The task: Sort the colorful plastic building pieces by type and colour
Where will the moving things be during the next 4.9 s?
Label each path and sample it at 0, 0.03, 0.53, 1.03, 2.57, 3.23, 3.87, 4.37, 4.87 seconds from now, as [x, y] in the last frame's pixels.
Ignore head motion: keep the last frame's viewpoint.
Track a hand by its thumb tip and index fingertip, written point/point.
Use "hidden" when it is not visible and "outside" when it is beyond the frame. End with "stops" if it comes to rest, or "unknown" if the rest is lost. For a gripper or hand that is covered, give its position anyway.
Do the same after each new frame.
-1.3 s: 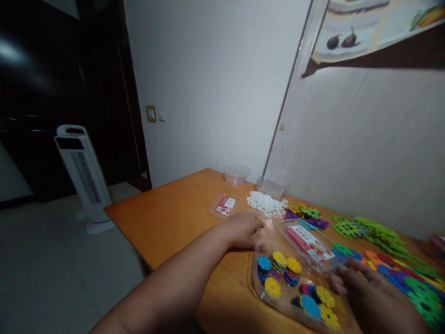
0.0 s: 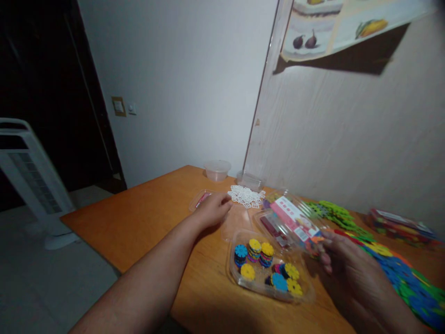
large clear lid with pink label: [289, 225] [289, 225] [274, 261] [276, 263] [276, 263] [276, 263] [273, 261] [248, 206] [237, 216]
small clear lid with pink label: [270, 227] [270, 227] [270, 227] [271, 224] [200, 200] stops
plain translucent lid: [238, 224] [238, 224] [238, 224] [238, 224] [238, 224] [239, 220] [303, 213] [337, 232] [315, 257]
left hand: [232, 206]/[233, 207] [231, 204]/[232, 206] [225, 206]/[225, 210] [212, 194]/[212, 195] [218, 204]/[219, 208] [226, 208]/[223, 213] [249, 233]/[247, 232] [233, 199]/[228, 203] [226, 205]/[219, 209]

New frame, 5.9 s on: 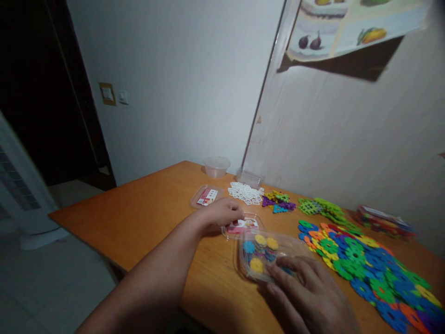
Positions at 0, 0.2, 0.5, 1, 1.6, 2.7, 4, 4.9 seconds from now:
clear plastic box of stacked colourful discs: [268, 258] [268, 258] [268, 258] [268, 258] [268, 258] [268, 258] [268, 258] [277, 271]
left hand: [244, 220]/[239, 224] [252, 226]/[242, 231] [251, 228]/[249, 229] [252, 225]/[246, 230] [248, 230]/[249, 230] [251, 229]/[247, 229] [255, 228]/[246, 230] [255, 264]/[242, 238]
right hand: [277, 286]/[268, 270] [279, 289]/[268, 269] [280, 285]/[267, 267] [275, 283]/[264, 264] [319, 254]/[310, 240] [301, 245]/[293, 238] [301, 250]/[290, 243] [302, 257]/[290, 244]

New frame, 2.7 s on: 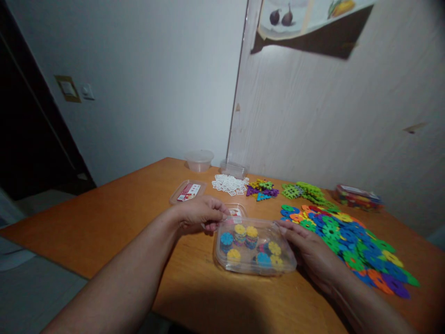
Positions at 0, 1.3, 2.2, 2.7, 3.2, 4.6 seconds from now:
left hand: [229, 220]/[227, 221] [233, 219]/[225, 222] [230, 255]/[220, 231] [230, 259]/[218, 228] [230, 258]/[220, 228] [228, 223]/[227, 230]
right hand: [279, 230]/[273, 224] [279, 235]/[270, 230] [279, 241]/[269, 231] [277, 239]/[267, 230] [276, 238]/[272, 231] unknown

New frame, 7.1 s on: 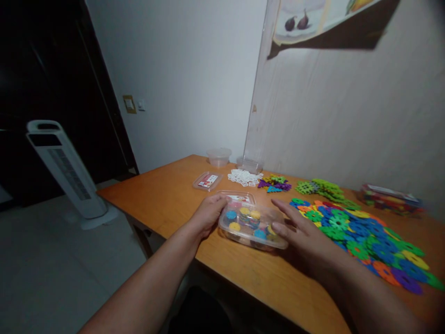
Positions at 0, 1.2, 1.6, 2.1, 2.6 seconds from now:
clear plastic box of stacked colourful discs: [253, 229] [252, 227] [261, 219] [342, 209] outside
plain translucent lid: [254, 223] [253, 220] [261, 213] [343, 203] outside
left hand: [233, 202]/[232, 204] [229, 212]/[223, 218] [238, 202]/[231, 208] [304, 196]/[298, 198] [392, 240]/[389, 242]
right hand: [274, 225]/[273, 203] [286, 234]/[291, 243] [295, 226]/[302, 238] unknown

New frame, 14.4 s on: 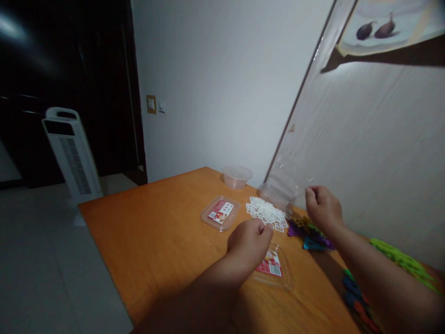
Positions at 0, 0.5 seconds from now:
empty clear rectangular container: [287, 184] [319, 251]
left hand: [270, 227]/[264, 240] [250, 227]/[250, 225]
right hand: [308, 191]/[308, 192] [381, 287]/[375, 291]

